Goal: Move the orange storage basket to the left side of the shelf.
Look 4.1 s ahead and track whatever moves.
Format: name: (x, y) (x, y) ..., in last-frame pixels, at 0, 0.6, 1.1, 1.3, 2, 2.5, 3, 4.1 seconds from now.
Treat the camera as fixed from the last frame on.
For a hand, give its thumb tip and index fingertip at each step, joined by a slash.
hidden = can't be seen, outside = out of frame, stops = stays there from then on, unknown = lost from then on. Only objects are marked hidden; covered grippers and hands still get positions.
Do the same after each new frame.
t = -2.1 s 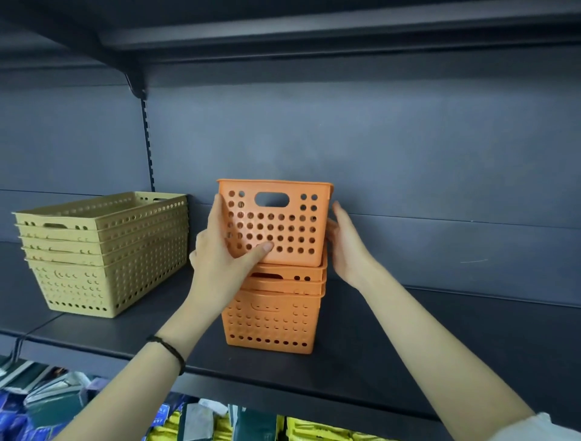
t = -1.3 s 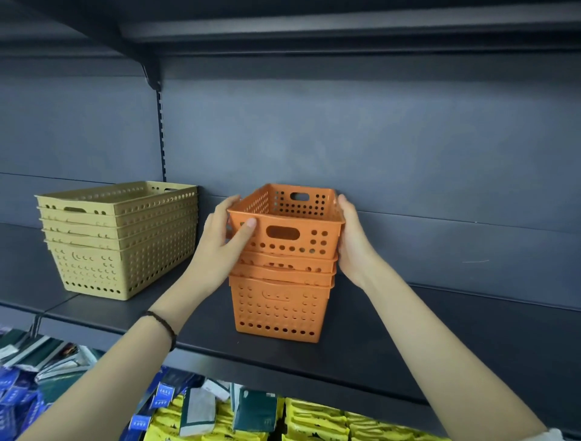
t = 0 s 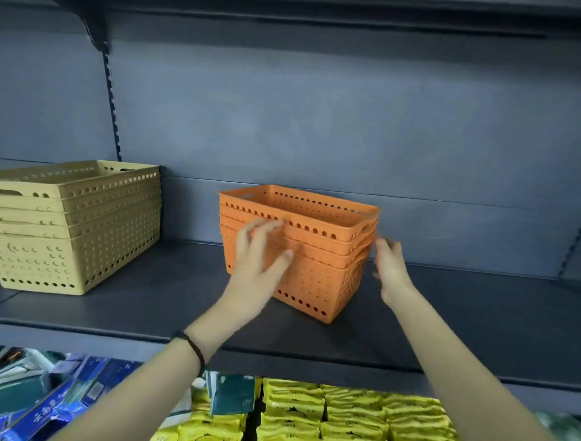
orange perforated basket: (298, 214) (291, 209) (277, 198) (246, 189) outside outside outside outside
stack of orange baskets: (298, 259) (281, 249) (267, 243) (239, 243) outside outside outside outside
left hand: (291, 249)/(285, 221) (243, 232)/(224, 224) (216, 244)/(186, 208) (178, 248)/(135, 206) outside outside outside outside
right hand: (377, 236)/(378, 237) (351, 239)/(357, 231) (327, 237)/(342, 219) (307, 235)/(319, 216) (4, 239)/(39, 202) outside outside outside

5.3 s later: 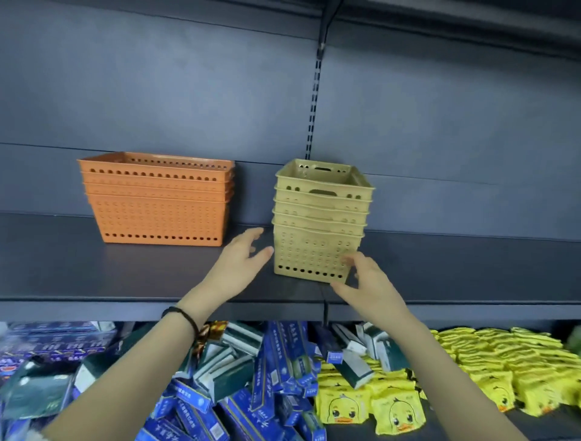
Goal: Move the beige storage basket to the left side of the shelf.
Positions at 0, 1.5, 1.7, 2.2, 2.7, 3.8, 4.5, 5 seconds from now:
stack of beige baskets: (320, 221) (374, 218) (373, 218) (373, 223) (311, 216) outside (4, 202) (46, 192)
left hand: (272, 246)/(262, 225) (344, 205)/(304, 189) (358, 208)/(318, 191) (361, 218)/(334, 200) (277, 216)/(246, 190) outside outside outside
right hand: (329, 279)/(339, 251) (431, 223)/(454, 202) (433, 221)/(454, 208) (437, 221)/(444, 212) (385, 214)/(394, 200) (36, 232)/(76, 208) (35, 198)/(67, 183) (61, 198)/(89, 189)

